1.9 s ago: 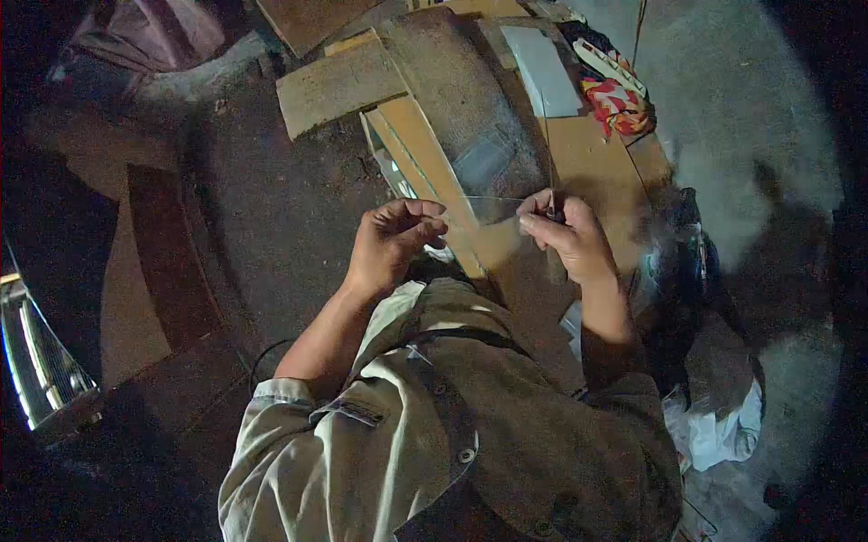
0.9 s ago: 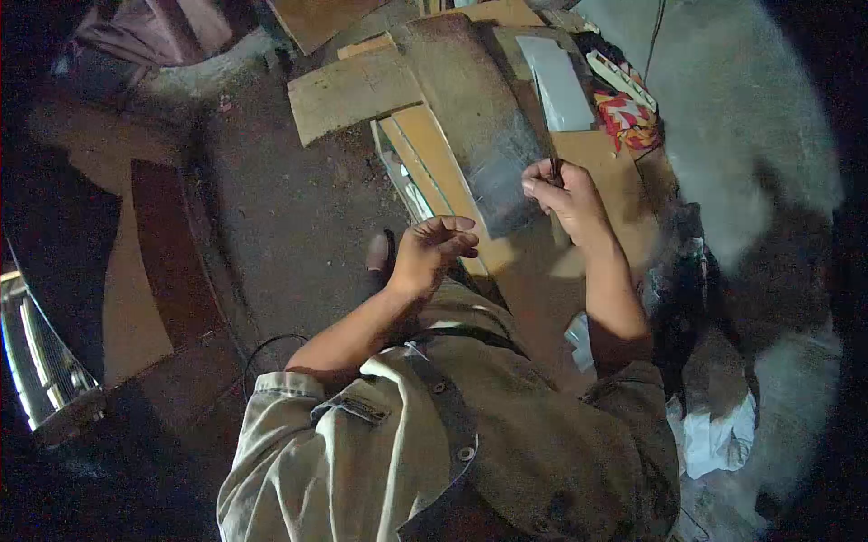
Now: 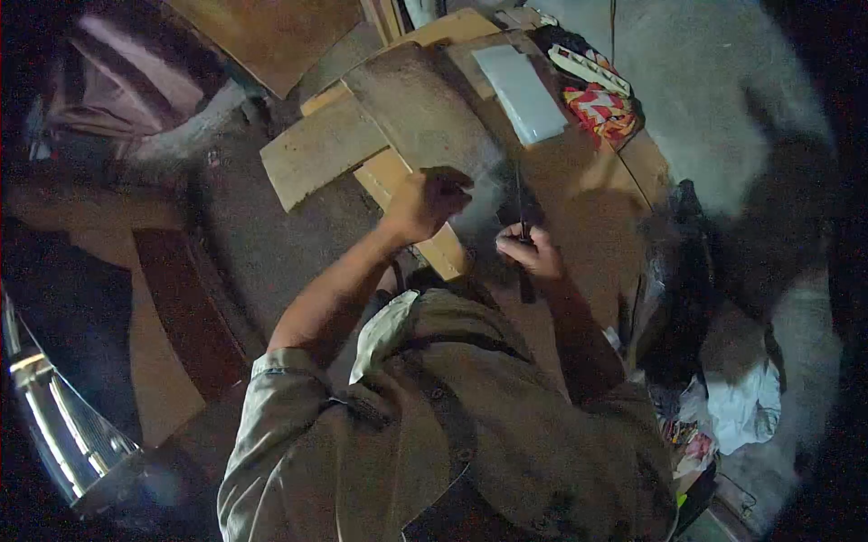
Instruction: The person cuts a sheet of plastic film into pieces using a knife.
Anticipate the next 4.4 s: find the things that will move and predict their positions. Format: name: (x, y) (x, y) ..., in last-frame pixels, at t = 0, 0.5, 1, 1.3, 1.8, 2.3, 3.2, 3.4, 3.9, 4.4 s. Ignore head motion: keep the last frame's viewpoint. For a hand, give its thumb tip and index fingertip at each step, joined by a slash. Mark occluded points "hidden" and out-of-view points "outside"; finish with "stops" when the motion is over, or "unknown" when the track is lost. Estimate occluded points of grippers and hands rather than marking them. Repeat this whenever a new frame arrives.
knife with wooden handle: (522, 224) (489, 233) (546, 264) (641, 287) hidden hidden hidden hidden hidden hidden
left hand: (463, 198)/(465, 187) (428, 246)/(425, 240) (449, 292)/(453, 276) (466, 295)/(471, 281) (460, 297)/(462, 284) (465, 316)/(465, 307) (455, 316)/(449, 306) (444, 318)/(441, 303) (434, 321)/(430, 308) (418, 322)/(417, 306)
right hand: (495, 249)/(496, 247) (484, 229)/(481, 234) (533, 267)/(530, 269) (629, 292)/(628, 289) (665, 303)/(666, 305) (666, 292)/(667, 294) (665, 285)/(666, 287) stops

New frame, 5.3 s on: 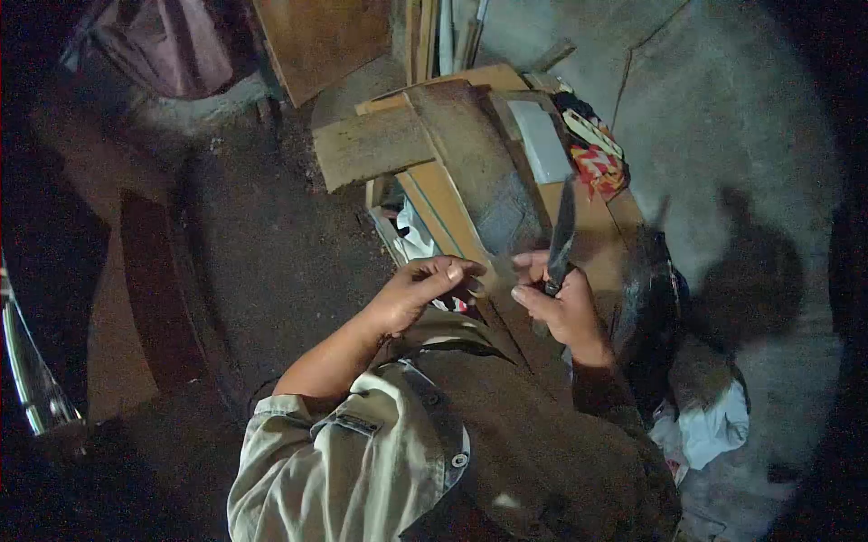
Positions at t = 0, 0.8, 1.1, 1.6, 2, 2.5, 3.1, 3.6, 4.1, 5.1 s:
knife with wooden handle: (559, 257) (544, 226) (548, 210) (554, 207) (591, 187) (596, 185) (566, 199) (571, 199) (581, 197) (594, 201)
clear plastic film piece: (494, 278) (468, 253) (474, 235) (490, 213) (503, 207) (499, 204) (517, 220) (513, 225) (509, 212) (510, 210)
left hand: (458, 269)/(477, 273) (448, 271)/(448, 231) (460, 262)/(460, 227) (472, 213)/(465, 194) (477, 221)/(474, 209) (447, 209)/(464, 208) (488, 242)/(498, 220) (491, 220)/(478, 186) (471, 210)/(475, 211) (474, 214)/(484, 218)
right hand: (518, 293)/(521, 271) (486, 265)/(491, 239) (493, 256)/(495, 230) (505, 247)/(507, 220) (538, 210)/(545, 183) (540, 206)/(548, 185) (541, 222)/(534, 213) (536, 240)/(531, 225) (533, 227)/(537, 207) (541, 221)/(545, 207)

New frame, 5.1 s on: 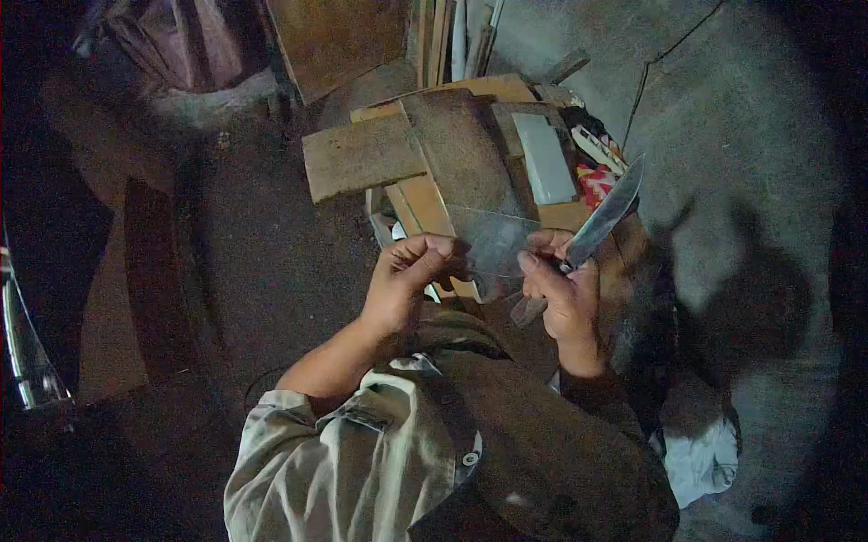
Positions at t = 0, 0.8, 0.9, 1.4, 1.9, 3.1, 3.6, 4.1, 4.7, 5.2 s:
knife with wooden handle: (589, 238) (584, 239) (581, 241) (515, 288) (519, 261) (537, 254) (553, 261) (545, 282) (508, 271) (535, 267)
clear plastic film piece: (490, 244) (499, 261) (498, 258) (454, 230) (494, 276) (495, 281) (476, 271) (462, 272) (480, 314) (481, 296)
left hand: (447, 247)/(460, 250) (473, 264)/(478, 271) (475, 260)/(477, 273) (440, 225)/(447, 240) (472, 265)/(477, 272) (477, 264)/(483, 264) (456, 244)/(461, 256) (441, 241)/(448, 247) (485, 299)/(483, 303) (486, 275)/(486, 278)
right hand: (525, 258)/(532, 241) (525, 260)/(532, 242) (523, 264)/(530, 243) (527, 319)/(536, 283) (524, 290)/(541, 260) (493, 292)/(498, 273) (547, 296)/(550, 267) (553, 311)/(560, 276) (526, 295)/(532, 261) (499, 290)/(504, 281)

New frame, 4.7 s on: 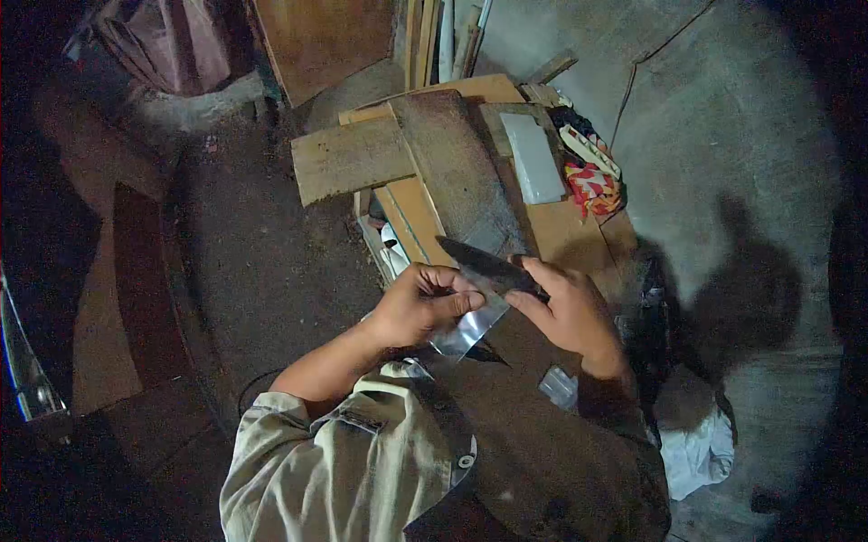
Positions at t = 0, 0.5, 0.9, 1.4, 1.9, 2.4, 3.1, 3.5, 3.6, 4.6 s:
knife with wooden handle: (499, 271) (525, 266) (548, 251) (538, 283) (533, 275) (530, 295) (501, 277) (492, 275) (489, 275) (549, 219)
clear plastic film piece: (472, 314) (473, 296) (474, 281) (459, 265) (461, 277) (457, 274) (479, 298) (477, 301) (477, 301) (442, 350)
left hand: (477, 300)/(475, 304) (477, 276)/(477, 279) (460, 265)/(465, 278) (439, 246)/(442, 259) (445, 256)/(450, 275) (440, 246)/(449, 270) (466, 292)/(467, 294) (465, 298)/(469, 302) (463, 294)/(466, 300) (458, 328)/(458, 331)
right hand: (518, 295)/(523, 260) (491, 290)/(495, 281) (527, 278)/(527, 269) (549, 308)/(563, 285) (546, 299)/(562, 277) (550, 318)/(563, 289) (517, 304)/(533, 275) (511, 299)/(523, 263) (512, 299)/(523, 263) (547, 256)/(557, 232)

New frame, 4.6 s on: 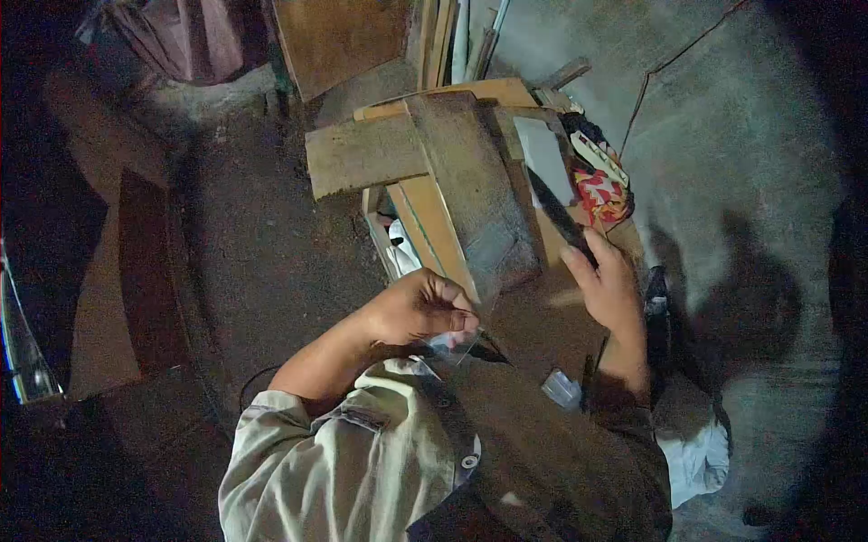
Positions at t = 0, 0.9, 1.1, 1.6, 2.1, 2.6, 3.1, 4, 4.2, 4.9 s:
knife with wooden handle: (562, 221) (567, 244) (562, 245) (548, 253) (555, 270) (573, 274) (578, 235) (553, 213) (530, 207) (537, 211)
clear plastic film piece: (454, 344) (469, 273) (458, 277) (449, 296) (472, 315) (516, 312) (548, 291) (521, 258) (504, 250) (506, 250)
left hand: (471, 323)/(470, 326) (432, 265)/(435, 269) (420, 266)/(423, 270) (392, 279)/(404, 283) (397, 289)/(414, 295) (442, 291)/(451, 294) (497, 326)/(500, 322) (467, 314)/(466, 306) (450, 317)/(450, 309) (464, 320)/(465, 315)
right hand: (559, 256)/(569, 234) (518, 259)/(521, 253) (515, 260)/(516, 255) (505, 271)/(503, 265) (516, 286)/(512, 282) (545, 283)/(540, 280) (554, 249)/(543, 244) (530, 235)/(527, 222) (512, 228)/(512, 218) (520, 230)/(525, 226)

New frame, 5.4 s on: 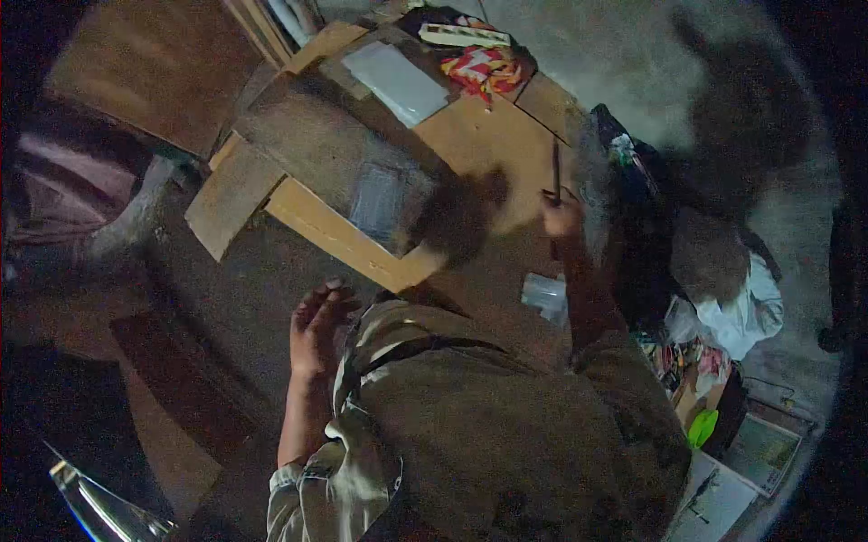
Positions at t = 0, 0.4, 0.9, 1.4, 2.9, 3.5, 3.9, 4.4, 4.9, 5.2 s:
knife with wooden handle: (556, 180) hidden hidden hidden (385, 226) (417, 228) (402, 247) (389, 222) (396, 220) (402, 221)
clear plastic film piece: hidden hidden hidden hidden (335, 297) (329, 279) (330, 288) (333, 295) (337, 308) (335, 306)
left hand: (333, 297)/(339, 285) (333, 293)/(339, 282) (338, 295)/(344, 283) (346, 294)/(352, 283) (302, 322)/(322, 315) (305, 313)/(311, 303) (304, 315)/(306, 293) (309, 316)/(308, 298) (301, 318)/(306, 308) (295, 318)/(306, 310)
right hand: (544, 194)/(547, 190) (609, 226)/(614, 227) (601, 218)/(607, 219) (612, 214)/(619, 214) (357, 280)/(359, 274) (376, 284)/(365, 250) (371, 287)/(366, 274) (360, 277)/(362, 268) (354, 283)/(354, 249) (354, 284)/(354, 242)

